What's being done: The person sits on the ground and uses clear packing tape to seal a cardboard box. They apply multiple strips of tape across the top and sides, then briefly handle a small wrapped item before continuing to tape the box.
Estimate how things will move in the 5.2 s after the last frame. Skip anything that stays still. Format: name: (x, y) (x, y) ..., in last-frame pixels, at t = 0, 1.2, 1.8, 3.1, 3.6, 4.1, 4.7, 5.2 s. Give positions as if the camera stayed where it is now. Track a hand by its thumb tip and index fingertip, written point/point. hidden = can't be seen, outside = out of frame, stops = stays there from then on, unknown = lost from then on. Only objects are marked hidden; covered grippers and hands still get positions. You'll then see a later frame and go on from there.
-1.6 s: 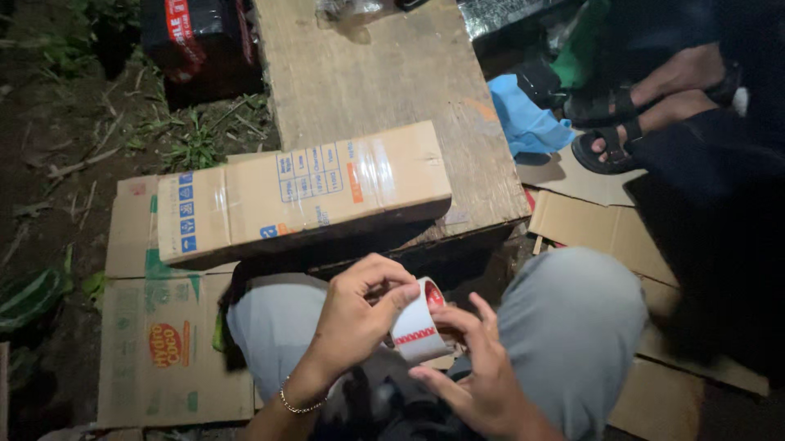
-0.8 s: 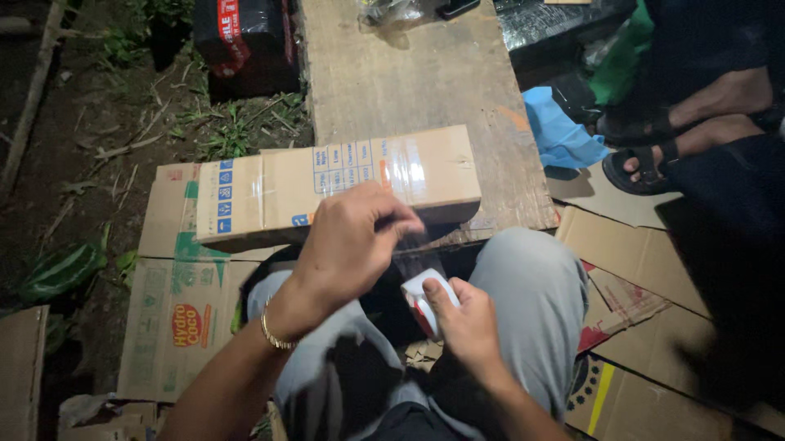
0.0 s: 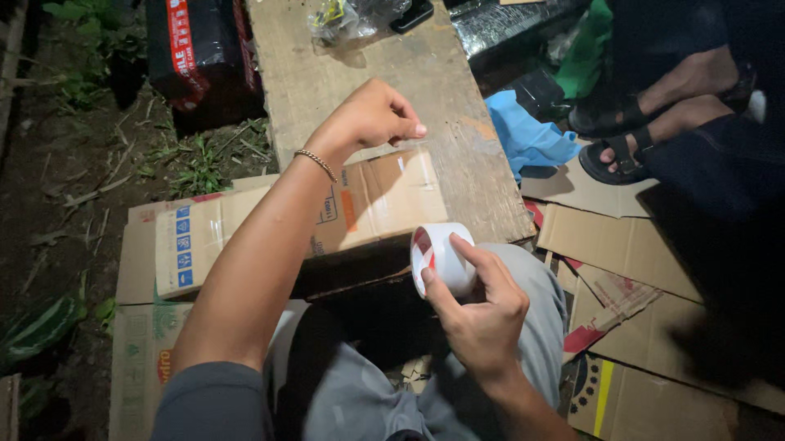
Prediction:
left hand: (422, 133)/(415, 132) (421, 126)/(413, 119) (420, 128)/(408, 123) (417, 136)/(410, 135) (419, 136)/(412, 134) (421, 135)/(416, 131) (424, 133)/(418, 128) (431, 122)/(414, 82)

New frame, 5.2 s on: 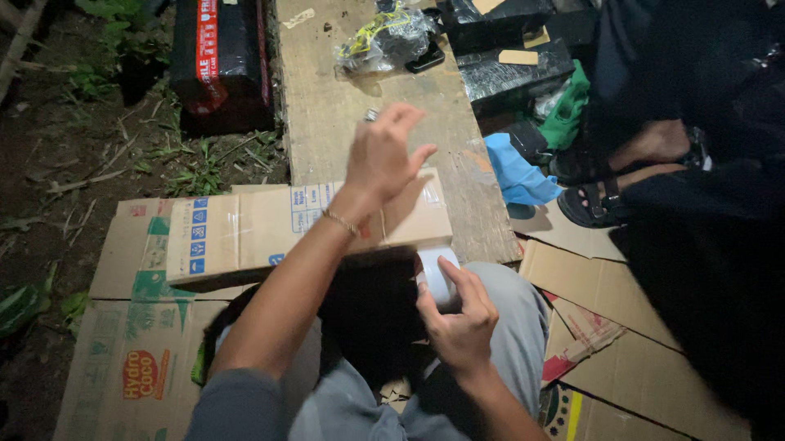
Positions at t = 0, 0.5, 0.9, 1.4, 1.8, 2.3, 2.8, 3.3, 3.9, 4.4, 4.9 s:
roll of clear packing tape: (438, 277) (442, 277) (439, 277) (441, 280) (444, 268) (440, 212) (423, 164) (434, 209) (438, 243) (431, 267) (432, 246)
long cardboard box with blue print: (309, 227) (309, 227) (309, 227) (313, 227) (316, 219) (305, 230) (299, 212) (303, 207) (306, 199) (304, 206) (299, 234)
left hand: (436, 153)/(424, 117) (474, 186)/(424, 188) (470, 161)/(444, 179) (393, 257)/(403, 176) (352, 263)/(387, 178) (355, 226)/(379, 157) (379, 196)/(389, 156) (384, 219)/(383, 158) (393, 237)/(387, 156) (393, 236)/(387, 150) (393, 233)/(392, 194)
right hand: (426, 285)/(445, 260) (429, 285)/(447, 258) (427, 285)/(446, 260) (428, 288)/(447, 262) (429, 273)/(448, 248) (459, 191)/(473, 169) (429, 172)/(418, 165) (443, 198)/(433, 208) (448, 235)/(430, 245) (440, 250)/(425, 258) (437, 209)/(420, 231)

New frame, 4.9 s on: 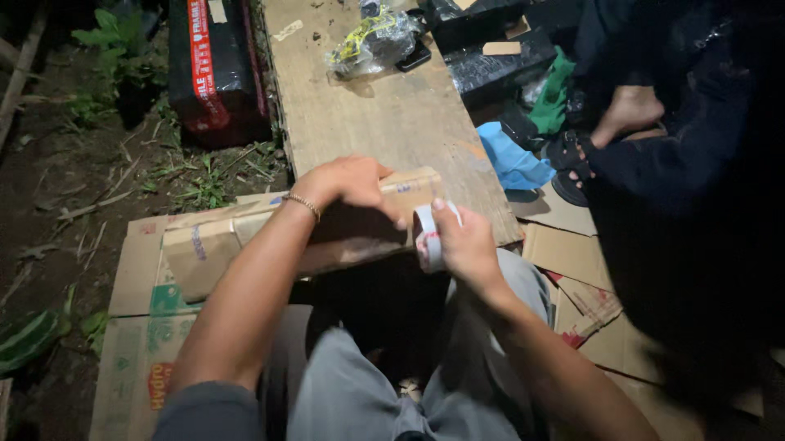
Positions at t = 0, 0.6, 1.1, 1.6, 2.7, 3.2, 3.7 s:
roll of clear packing tape: (437, 235) (424, 177) (434, 193) (438, 235) (445, 242) (434, 174) (436, 185)
long cardboard box with blue print: (305, 234) (305, 213) (307, 209) (311, 206) (311, 228) (311, 203) (315, 204)
left hand: (398, 225)/(392, 190) (402, 239)/(385, 146) (403, 233)/(387, 147) (407, 234)/(387, 150) (407, 226)/(395, 194) (409, 239)/(392, 152) (401, 223)/(393, 161)
right hand: (439, 199)/(424, 222) (424, 129)/(413, 162) (441, 162)/(427, 177) (442, 214)/(434, 228) (444, 217)/(436, 227) (433, 134)/(423, 158) (436, 164)/(434, 170)

